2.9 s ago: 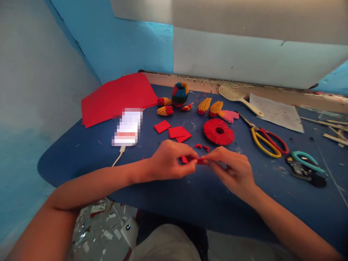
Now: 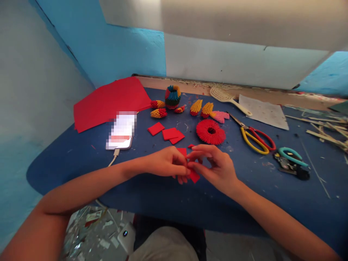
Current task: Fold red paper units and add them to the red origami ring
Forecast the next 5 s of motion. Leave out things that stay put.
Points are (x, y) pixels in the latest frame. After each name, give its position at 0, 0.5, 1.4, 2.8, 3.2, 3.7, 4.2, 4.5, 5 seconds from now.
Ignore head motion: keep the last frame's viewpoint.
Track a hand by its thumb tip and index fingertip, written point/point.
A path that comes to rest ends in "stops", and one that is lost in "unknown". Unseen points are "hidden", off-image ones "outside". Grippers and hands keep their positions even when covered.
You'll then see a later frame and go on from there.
folded red paper unit: (192, 173) (186, 154) (188, 151) (191, 153) (191, 152) (192, 153) (191, 157) stops
left hand: (189, 174)/(189, 180) (186, 157)/(185, 164) (185, 158)/(179, 165) (188, 152)/(188, 158) (190, 154)/(189, 157) (189, 154)/(189, 158) (188, 157)/(188, 162) stops
right hand: (191, 163)/(193, 149) (193, 162)/(189, 161) (190, 154)/(197, 147) (192, 154)/(191, 152) (194, 151)/(192, 153) (189, 157)/(189, 157) (188, 162)/(189, 165) (189, 161)/(188, 163) (194, 157)/(190, 156)

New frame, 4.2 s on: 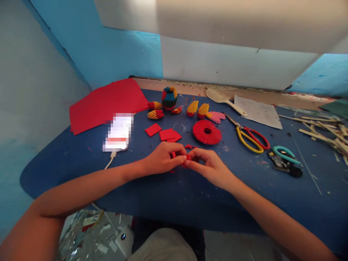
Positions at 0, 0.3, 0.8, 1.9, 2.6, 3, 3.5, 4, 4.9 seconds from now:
folded red paper unit: (188, 157) (187, 158) (187, 156) (185, 158) (183, 150) (185, 156) (189, 149) (190, 152) (193, 156)
left hand: (185, 157)/(184, 162) (185, 158)/(184, 161) (184, 157)/(185, 160) (182, 159)/(182, 164) (182, 149)/(185, 151) (181, 155)/(185, 159) (186, 150)/(186, 152) (187, 159)/(189, 155) (188, 162)/(190, 160)
right hand: (185, 162)/(186, 165) (185, 161)/(185, 163) (190, 157)/(187, 156) (190, 160)/(185, 160) (190, 161)/(180, 157) (190, 155)/(189, 156) (190, 152)/(193, 147) (193, 153)/(193, 155) (192, 157)/(192, 158)

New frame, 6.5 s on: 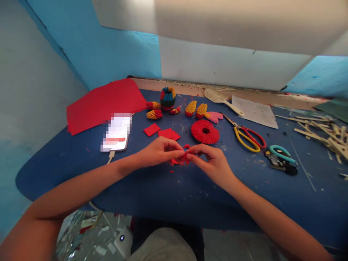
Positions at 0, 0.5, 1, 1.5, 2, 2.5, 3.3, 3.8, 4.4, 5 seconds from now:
red origami ring: (206, 132) (206, 132) (206, 132) (206, 132) (206, 132) (206, 132) (206, 132) (206, 132) (207, 133) (188, 152)
folded red paper unit: (186, 157) (186, 156) (184, 154) (183, 153) (183, 153) (184, 156) (186, 158) (185, 163) (237, 117) (206, 128)
left hand: (185, 152)/(185, 157) (185, 155)/(185, 156) (184, 156)/(185, 158) (184, 154)/(184, 154) (181, 149)/(182, 154) (186, 154)/(182, 159) (183, 161)/(186, 161) (184, 160)/(182, 163) (210, 128)/(197, 126) (188, 154)/(191, 139)
right hand: (188, 155)/(187, 154) (187, 155)/(184, 155) (187, 153)/(185, 154) (189, 160)/(178, 154) (185, 156)/(183, 153) (186, 159)/(184, 152) (189, 160)/(187, 160) (185, 165)/(183, 164) (239, 116)/(238, 112) (207, 129)/(208, 126)

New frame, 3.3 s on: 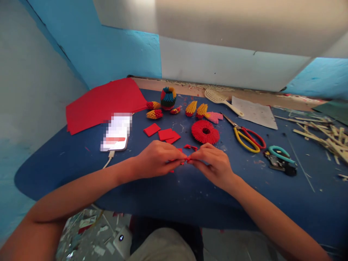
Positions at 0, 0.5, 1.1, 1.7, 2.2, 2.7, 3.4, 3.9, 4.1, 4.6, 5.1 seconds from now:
red origami ring: (206, 132) (206, 132) (207, 133) (189, 153) (177, 156) (177, 157) (175, 157) stops
folded red paper unit: (187, 159) (185, 163) (238, 118) (207, 129) (187, 144) (187, 144) (188, 143) (187, 144) (187, 145) (187, 148) (183, 146)
left hand: (183, 161)/(186, 162) (185, 161)/(182, 163) (210, 128)/(198, 126) (188, 154)/(192, 140) (182, 154)/(183, 149) (181, 155)/(183, 150) (181, 154)/(182, 151) (180, 152)/(182, 149) (181, 153)/(183, 150) (180, 159)/(183, 155) (180, 158)/(180, 154)
right hand: (190, 161)/(187, 160) (186, 165)/(184, 165) (240, 117)/(239, 113) (208, 129)/(209, 127) (189, 143)/(191, 141) (189, 143)/(191, 143) (189, 144)/(190, 142) (191, 145)/(185, 145) (190, 147)/(186, 147) (192, 151)/(190, 146) (186, 147)/(190, 141)

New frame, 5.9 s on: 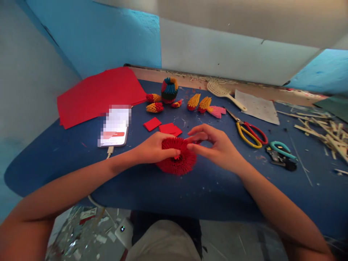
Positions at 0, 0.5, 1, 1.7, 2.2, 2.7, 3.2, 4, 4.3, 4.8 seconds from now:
red origami ring: (177, 156) (178, 157) (173, 161) stops
folded red paper unit: hidden (199, 144) (201, 137) (191, 148) (190, 145) (188, 146) (189, 148) (185, 148) stops
left hand: (181, 153)/(181, 150) (185, 154)/(183, 150) (182, 156)/(182, 154) (183, 158)/(183, 157) (182, 158)/(182, 157) stops
right hand: (188, 147)/(189, 137) (201, 152)/(197, 143) (205, 137)/(200, 140) (192, 145)/(191, 148) (190, 145)/(190, 147) (190, 145)/(189, 146) (192, 147)/(190, 147) (186, 149)/(188, 142) stops

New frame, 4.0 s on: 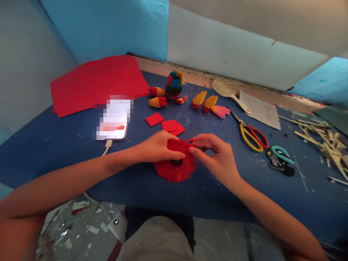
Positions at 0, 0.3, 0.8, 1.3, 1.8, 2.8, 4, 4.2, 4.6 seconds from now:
folded red paper unit: hidden hidden hidden (191, 141) (197, 143) (193, 150) (192, 152) (192, 152) (192, 148)
right hand: (190, 148)/(192, 141) (189, 149)/(191, 141) (191, 148)/(194, 141) (193, 143)/(190, 142) (198, 142)/(195, 139) (194, 151)/(193, 149) (193, 152)/(192, 154) (193, 153)/(191, 154) (192, 150)/(194, 147)

